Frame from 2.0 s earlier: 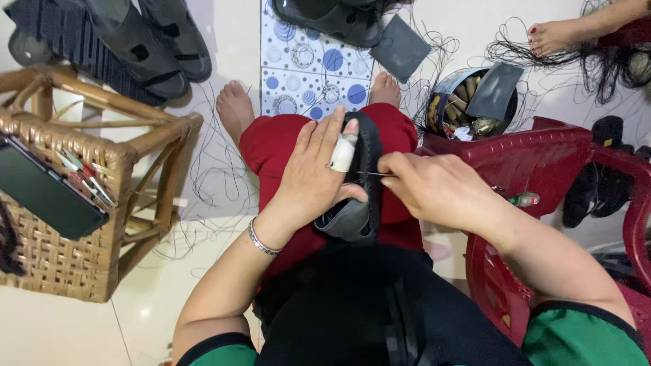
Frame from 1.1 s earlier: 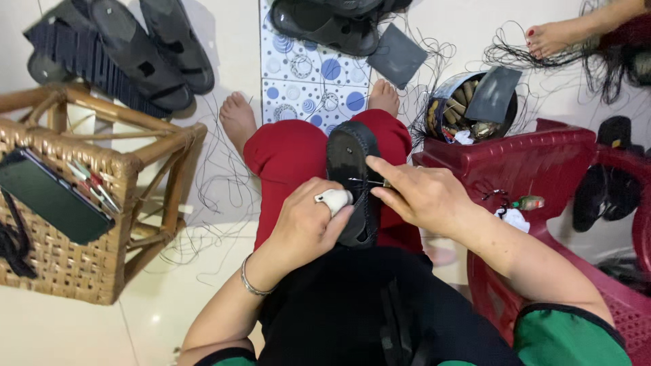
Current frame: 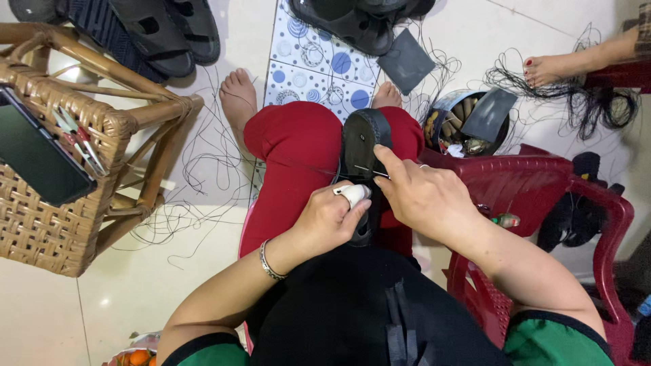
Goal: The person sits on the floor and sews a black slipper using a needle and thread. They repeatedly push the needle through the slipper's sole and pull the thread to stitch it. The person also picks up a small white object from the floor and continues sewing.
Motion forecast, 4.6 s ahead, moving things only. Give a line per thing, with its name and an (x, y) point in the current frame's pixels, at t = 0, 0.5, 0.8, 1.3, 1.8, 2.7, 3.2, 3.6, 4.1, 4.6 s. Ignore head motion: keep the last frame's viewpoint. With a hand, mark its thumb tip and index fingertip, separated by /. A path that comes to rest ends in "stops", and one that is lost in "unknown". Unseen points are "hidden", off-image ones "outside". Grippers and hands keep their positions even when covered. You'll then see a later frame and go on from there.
sewing awl needle: (374, 173) (394, 181) (383, 179) (423, 183) (412, 208) hidden hidden (480, 199) (396, 181) (387, 174)
black sewing thread: (371, 176) (367, 175) (365, 175) (400, 181) (386, 193) (334, 159) (312, 151) (323, 160) (337, 170) (351, 171)
left hand: (370, 202)/(360, 210) (384, 211)/(370, 214) (366, 182)/(359, 181) (357, 179)/(339, 186) (348, 155)/(332, 171) (298, 160)/(319, 178) (209, 73)/(241, 91) (371, 189)/(376, 169) (329, 149)/(291, 102) (382, 195)/(381, 112)
right hand: (382, 181)/(377, 148) (397, 181)/(395, 155) (388, 185)/(390, 162) (430, 190)/(418, 178) (413, 213)/(411, 223) (408, 172)/(413, 151) (437, 138)/(430, 164) (431, 193)/(436, 178) (414, 193)/(396, 179) (412, 186)/(396, 176)

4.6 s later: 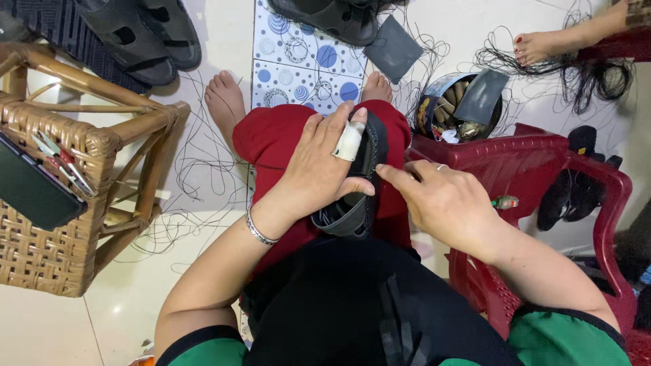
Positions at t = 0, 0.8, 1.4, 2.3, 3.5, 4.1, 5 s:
sewing awl needle: (376, 173) (383, 173) (455, 176) (414, 168) hidden (412, 204) hidden
black sewing thread: (340, 173) (365, 173) (389, 174) (390, 177) (322, 179) (374, 191) (386, 184)
left hand: (374, 194)/(366, 110) (366, 194)/(367, 183) (341, 169)/(348, 161) (352, 159)/(337, 172) (304, 177)/(295, 147) (352, 173)/(349, 140) (305, 212)/(264, 221)
right hand: (403, 184)/(386, 174) (389, 182)/(385, 156) (470, 192)/(445, 154) (424, 166)/(412, 175) (461, 137)/(457, 138) (388, 195)/(393, 197) (606, 126)/(612, 124)

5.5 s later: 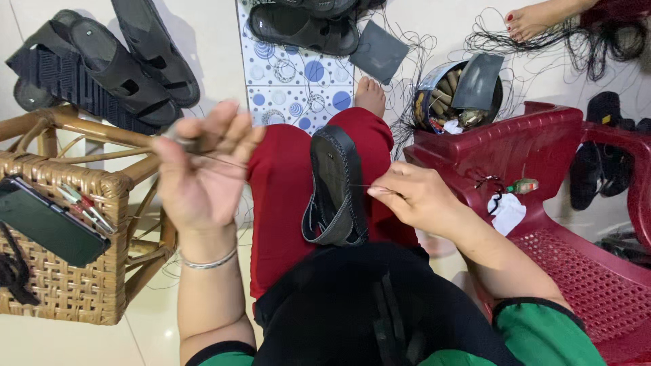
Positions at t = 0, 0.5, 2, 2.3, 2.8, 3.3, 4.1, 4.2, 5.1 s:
black slipper: (337, 187) (337, 187) (343, 187) (340, 188) (342, 185) (348, 182) (351, 192) stops
black sewing thread: (280, 173) (299, 167) hidden hidden hidden hidden (358, 184) (345, 183) (340, 180)
round tin of tools: (458, 98) (458, 98) (458, 98) (458, 98) (459, 101) (435, 93) stops
grey rectangular sheet: (477, 81) (477, 81) (477, 81) (477, 81) (476, 84) (453, 67) (448, 58) stops
small white scrap: hidden hidden hidden hidden hidden hidden (386, 162) (372, 183) (387, 193)
left hand: (157, 139)/(198, 127) (262, 122)/(258, 118) (360, 208)/(335, 168) (356, 203)/(329, 172) (359, 206)/(333, 175) (363, 207)/(338, 173) (351, 198)/(343, 188) (334, 191)/(322, 185) (374, 217)/(354, 201)
right hand: (372, 192)/(371, 191) (389, 133)/(379, 161) (458, 145)/(456, 144) (455, 149)/(450, 147) (484, 128)/(482, 127) (447, 118)/(446, 119) (412, 169)/(398, 158) (404, 184)/(385, 176) (416, 199)/(396, 186)

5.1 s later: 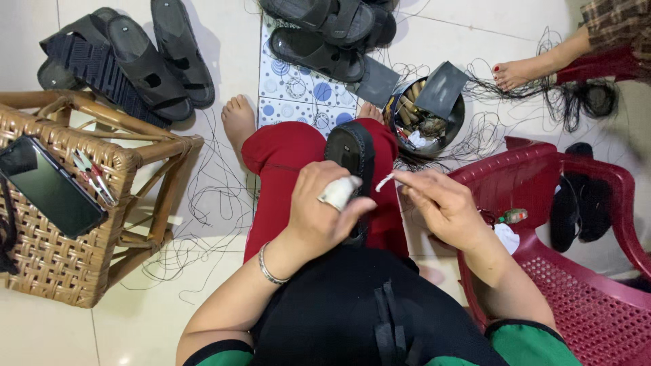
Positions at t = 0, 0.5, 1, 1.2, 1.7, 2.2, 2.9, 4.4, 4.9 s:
sewing awl needle: hidden (458, 187) (422, 190) (413, 188) (391, 181) (369, 174) (359, 170) (368, 173) (350, 172)
black sewing thread: (340, 173) (338, 170) hidden hidden hidden hidden (276, 171) hidden (342, 178)
small white scrap: (384, 182) (321, 169) (381, 191) (426, 157) hidden hidden hidden hidden hidden
left hand: (372, 198)/(355, 181) (318, 170)/(313, 165) (366, 200)/(363, 199) (349, 186)/(346, 180) (325, 172)/(319, 162) (359, 191)/(339, 123) (360, 191)/(340, 127) (351, 186)/(350, 159) (347, 181)/(335, 143)
right hand: (410, 189)/(393, 175) (463, 179)/(442, 163) (397, 190)/(396, 187) (438, 165)/(438, 164) (464, 153)/(459, 134) (387, 185)/(372, 174) (368, 176)/(368, 164) (394, 179)/(376, 174) (377, 175)/(370, 174)

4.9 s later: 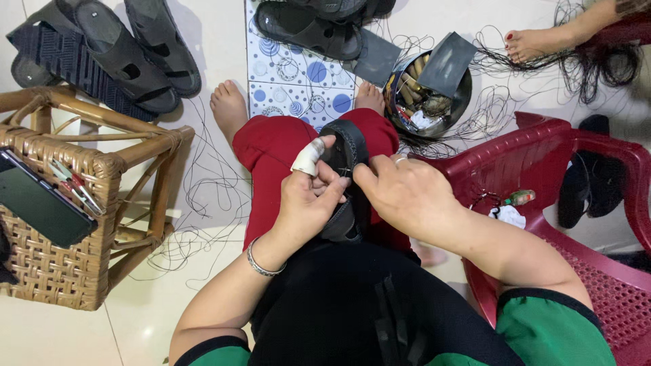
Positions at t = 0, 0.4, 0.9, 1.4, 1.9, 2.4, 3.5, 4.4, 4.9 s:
sewing awl needle: (346, 171) (362, 170) (417, 170) (375, 201) (624, 106) hidden (376, 169) (351, 166) (366, 168)
black sewing thread: (339, 175) (291, 162) (378, 180) (348, 189) (391, 170) (295, 165) (282, 166) hidden hidden
left hand: (343, 181)/(329, 139) (353, 185)/(348, 187) (349, 171)/(337, 175) (325, 169)/(312, 147) (305, 210)/(277, 215) (169, 96)/(210, 76) (204, 142)/(143, 119) (362, 186)/(343, 115) (360, 227)/(361, 219)
right hand: (376, 174)/(368, 173) (375, 176)/(370, 162) (404, 172)/(399, 187) (381, 203)/(364, 199) (614, 92)/(629, 81) (387, 183)/(380, 181) (401, 179)/(383, 167) (369, 172)/(368, 165) (377, 176)/(374, 157)

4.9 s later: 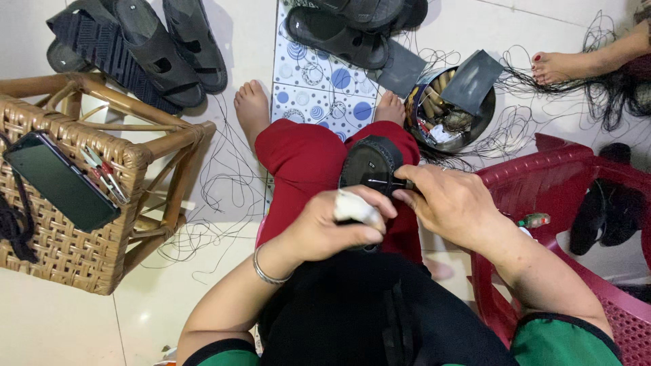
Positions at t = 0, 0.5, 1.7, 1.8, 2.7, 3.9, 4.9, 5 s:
black slipper: (368, 183) (373, 196) (374, 198) (369, 197) (357, 194) stops
sewing awl needle: (389, 183) (400, 183) (430, 180) (434, 184) hidden hidden (383, 183) (383, 183)
black sewing thread: hidden (381, 182) (407, 182) (408, 183) (365, 184) (312, 155) (326, 174) hidden
left hand: (381, 243)/(382, 234) (366, 187)/(365, 156) (379, 190)/(375, 152) (372, 183)/(371, 150) (348, 172)/(345, 153) (170, 76)/(209, 88) (314, 148)/(256, 95) (366, 200)/(329, 122)
right hand: (399, 192)/(398, 173) (421, 189)/(407, 179) (443, 180)/(432, 191) (460, 168)/(444, 181) (401, 202)/(383, 194) (413, 164)/(407, 196) (405, 194)/(391, 183) (405, 193)/(389, 182)

